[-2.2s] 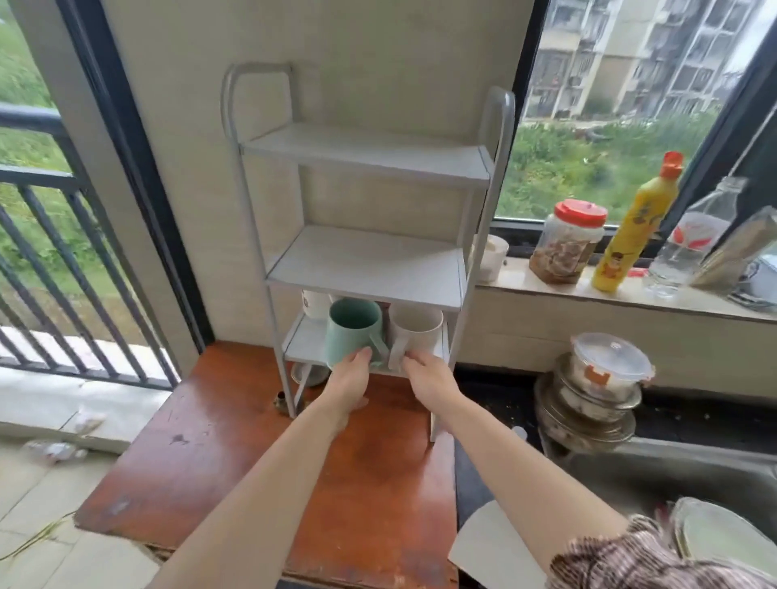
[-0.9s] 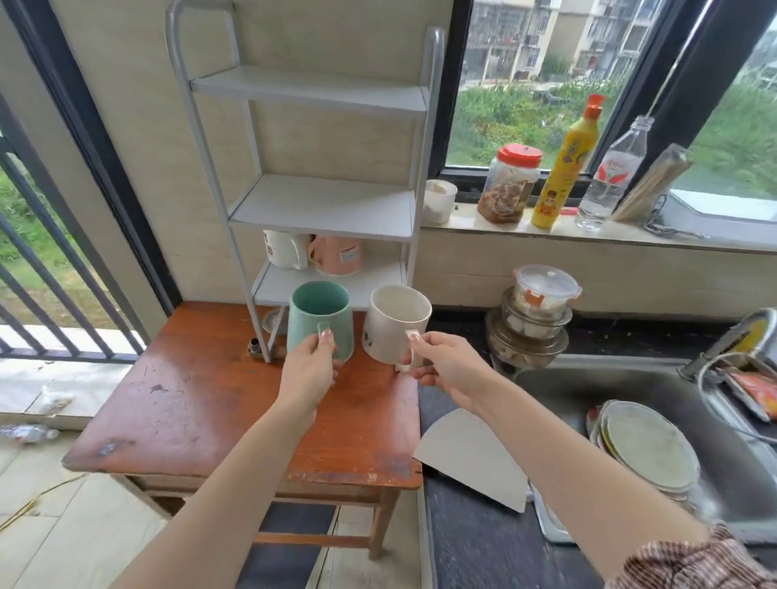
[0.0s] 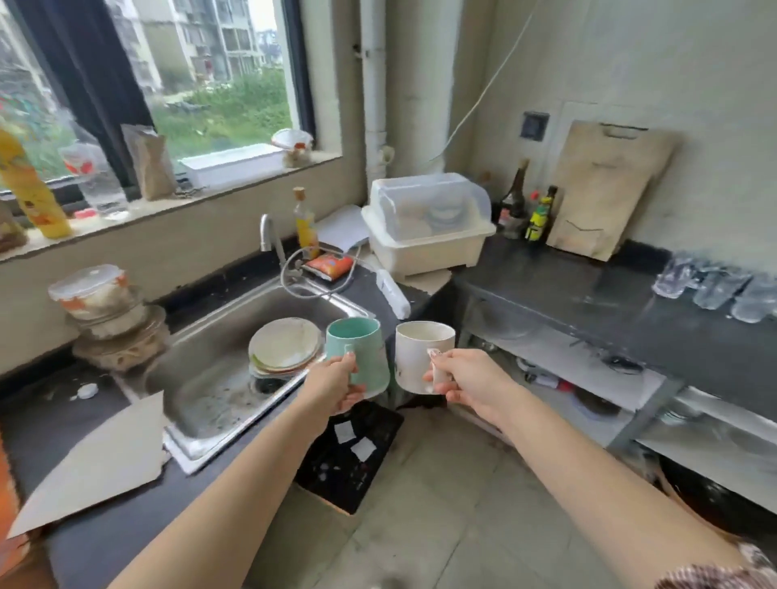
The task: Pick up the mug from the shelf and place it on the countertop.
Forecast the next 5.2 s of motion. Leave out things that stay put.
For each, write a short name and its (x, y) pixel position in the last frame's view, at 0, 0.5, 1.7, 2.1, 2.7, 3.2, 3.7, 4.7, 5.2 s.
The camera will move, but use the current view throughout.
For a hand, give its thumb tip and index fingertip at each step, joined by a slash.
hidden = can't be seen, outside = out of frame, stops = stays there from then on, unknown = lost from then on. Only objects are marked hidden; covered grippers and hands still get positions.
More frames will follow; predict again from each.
mint green mug: (357, 352) (561, 310) (676, 297) (673, 298) (669, 302) stops
cream white mug: (422, 355) (621, 330) (721, 315) (722, 318) (719, 322) (728, 314) (720, 317) stops
left hand: (350, 353)/(358, 368) (563, 302)/(561, 317) (674, 299)/(682, 306) (673, 303)/(682, 311) (668, 305)/(662, 318) (656, 294)/(638, 299) (519, 292)/(512, 299) outside outside
right hand: (433, 353)/(428, 372) (639, 323)/(627, 332) (738, 315)/(731, 316) (728, 325)/(727, 323) (731, 328)/(722, 334) (720, 315)/(731, 317) (553, 300)/(551, 293) (28, 408)/(18, 381) outside

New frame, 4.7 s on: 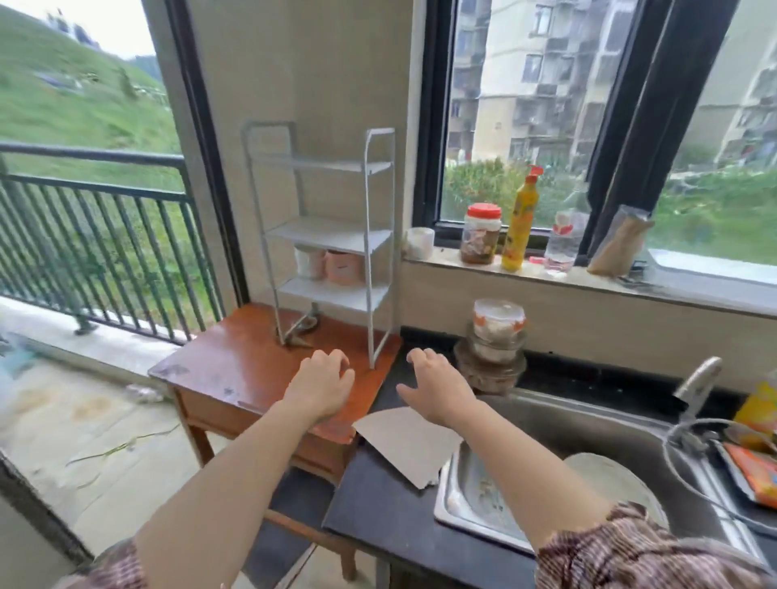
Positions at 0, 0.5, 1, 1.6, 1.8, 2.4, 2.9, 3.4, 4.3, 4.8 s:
white mug with dark print: (310, 261) (310, 261) (310, 261) (299, 265) (298, 262) (297, 274) (361, 340) (658, 572) hidden hidden
salmon pink mug: (344, 268) (344, 268) (344, 268) (334, 276) (337, 280) (335, 293) (411, 387) outside hidden hidden
left hand: (350, 367)/(346, 365) (295, 308)/(296, 311) (289, 281)/(303, 270) (299, 284)/(309, 275) (304, 270)/(310, 275) (290, 272)/(297, 287) (356, 340)/(359, 359) (645, 558)/outside unknown
right hand: (399, 382)/(410, 359) (324, 316)/(334, 301) (319, 275)/(316, 268) (317, 272)/(317, 269) (323, 264)/(322, 279) (329, 281)/(323, 297) (411, 377)/(401, 405) outside unknown

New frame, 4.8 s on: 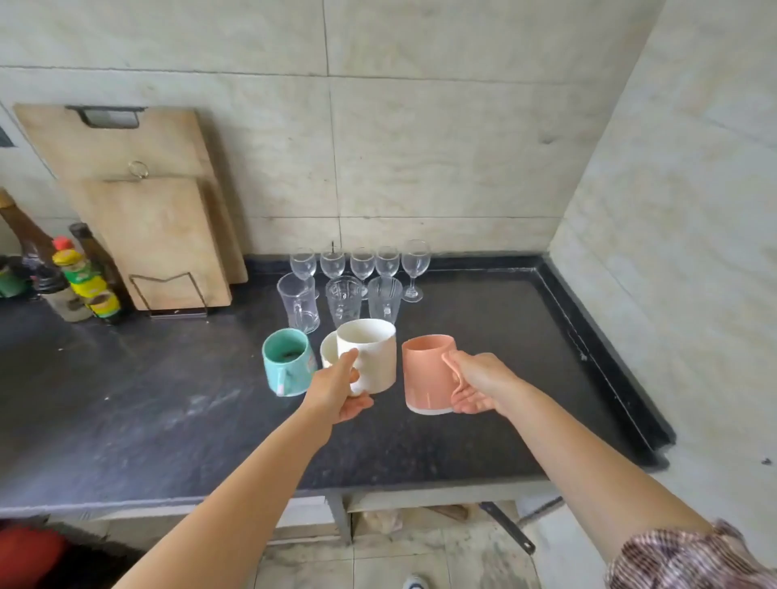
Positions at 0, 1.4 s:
white mug with dark print: (367, 355) (402, 346)
salmon pink mug: (430, 373) (454, 346)
left hand: (355, 350)/(357, 369) (401, 371)/(409, 386)

